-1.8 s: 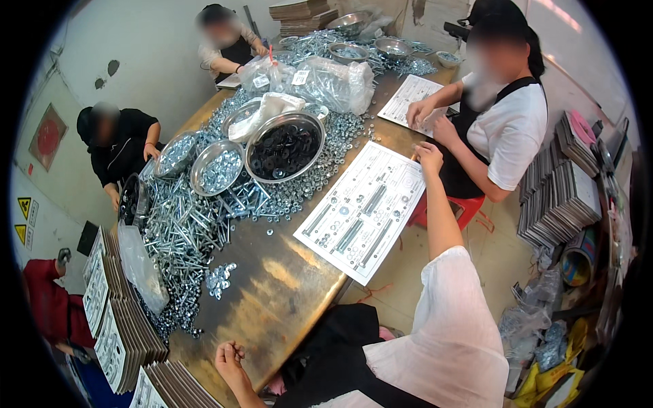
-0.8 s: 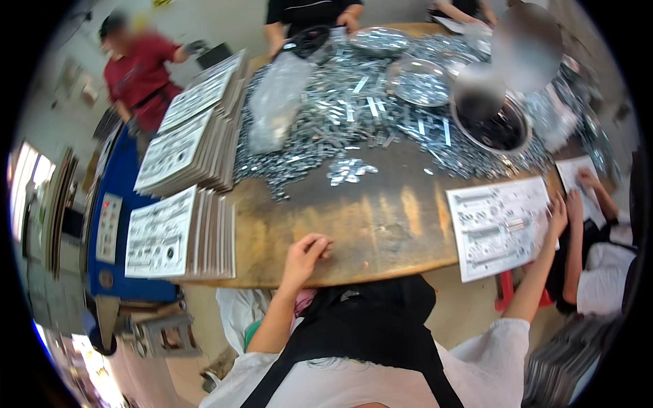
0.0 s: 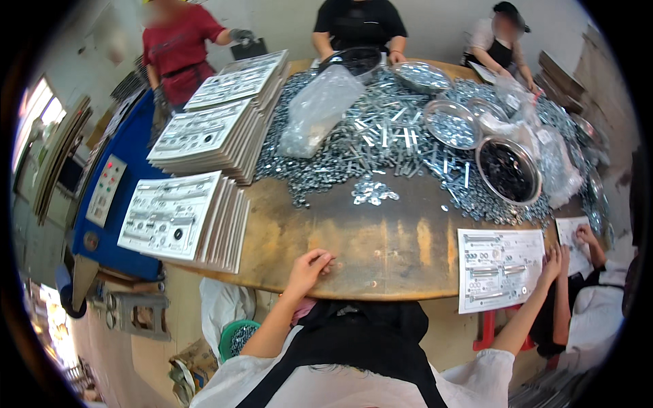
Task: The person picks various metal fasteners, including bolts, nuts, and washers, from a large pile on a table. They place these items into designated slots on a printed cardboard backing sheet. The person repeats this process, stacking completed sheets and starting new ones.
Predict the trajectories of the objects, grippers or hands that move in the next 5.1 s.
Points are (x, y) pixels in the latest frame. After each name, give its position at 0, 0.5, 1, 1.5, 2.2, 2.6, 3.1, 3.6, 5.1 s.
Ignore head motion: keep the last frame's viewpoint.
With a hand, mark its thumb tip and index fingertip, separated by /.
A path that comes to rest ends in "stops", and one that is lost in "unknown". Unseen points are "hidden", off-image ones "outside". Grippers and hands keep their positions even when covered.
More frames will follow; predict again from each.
left hand: (326, 256)/(333, 257) (313, 255)/(319, 258) (301, 249)/(306, 251) (319, 257)/(322, 261) (339, 254)/(341, 258) (329, 257)/(333, 261) (327, 251)/(330, 255) (316, 254)/(320, 257) (394, 272)/(402, 258)
right hand: (554, 248)/(556, 242) (556, 250)/(561, 245) (551, 252)/(552, 246) (549, 280)/(553, 273) (569, 230)/(584, 219) (575, 214)/(585, 204) (554, 234)/(549, 225) (561, 231)/(557, 233) (416, 259)/(405, 226)

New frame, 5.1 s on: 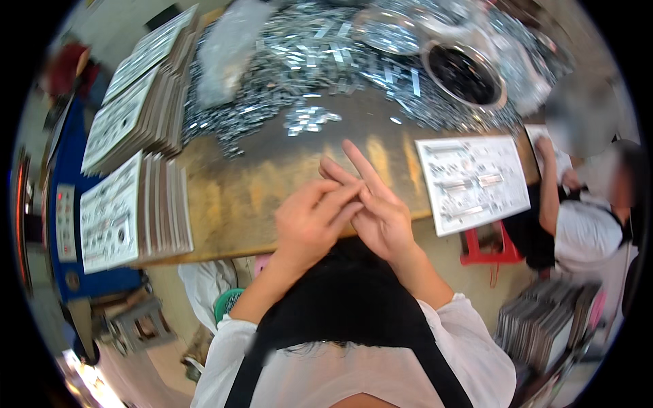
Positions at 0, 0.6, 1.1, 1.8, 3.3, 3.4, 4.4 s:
printed cardboard backing sheet: (472, 183) (472, 183) (472, 183) (472, 183) (401, 194) (395, 196) (312, 205)
left hand: (348, 206)/(354, 187) (116, 232)/(113, 227) (96, 215)/(95, 209) (88, 223)/(88, 213) (345, 244)/(350, 253) (336, 246)/(342, 254) (252, 119)/(252, 109)
right hand: (370, 186)/(350, 148) (231, 227)/(221, 215) (238, 202)/(232, 199) (242, 207)/(237, 206) (431, 229)/(438, 219) (422, 232)/(430, 221) (352, 92)/(353, 88)

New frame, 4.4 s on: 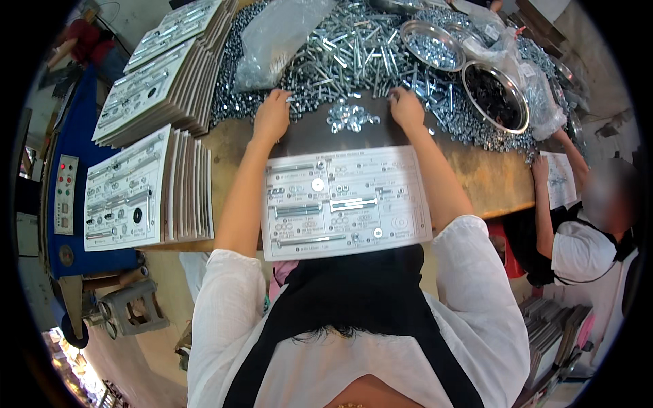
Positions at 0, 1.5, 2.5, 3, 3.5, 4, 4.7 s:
long silver bolt: hidden hidden (384, 104) (372, 161) (369, 161) (376, 160) (376, 160)
left hand: (291, 108)/(291, 98) (361, 186)/(366, 181) (334, 166)/(330, 164) (355, 168)/(360, 161) (355, 166)/(360, 161) (352, 148)/(354, 147) (370, 161)/(377, 144)
right hand: (391, 97)/(392, 93) (413, 182)/(409, 174) (389, 102)/(394, 102) (385, 164)/(384, 157) (387, 164)/(382, 158) (425, 104)/(434, 98) (418, 120)/(418, 123)

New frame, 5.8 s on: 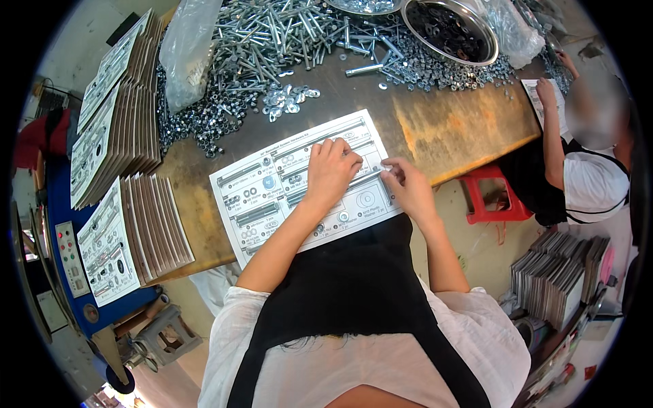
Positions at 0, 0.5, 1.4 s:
left hand: (358, 167)/(358, 161) (336, 154)/(337, 149) (297, 189)/(302, 183)
right hand: (384, 175)/(386, 165) (434, 48)/(438, 42) (370, 201)/(377, 191)

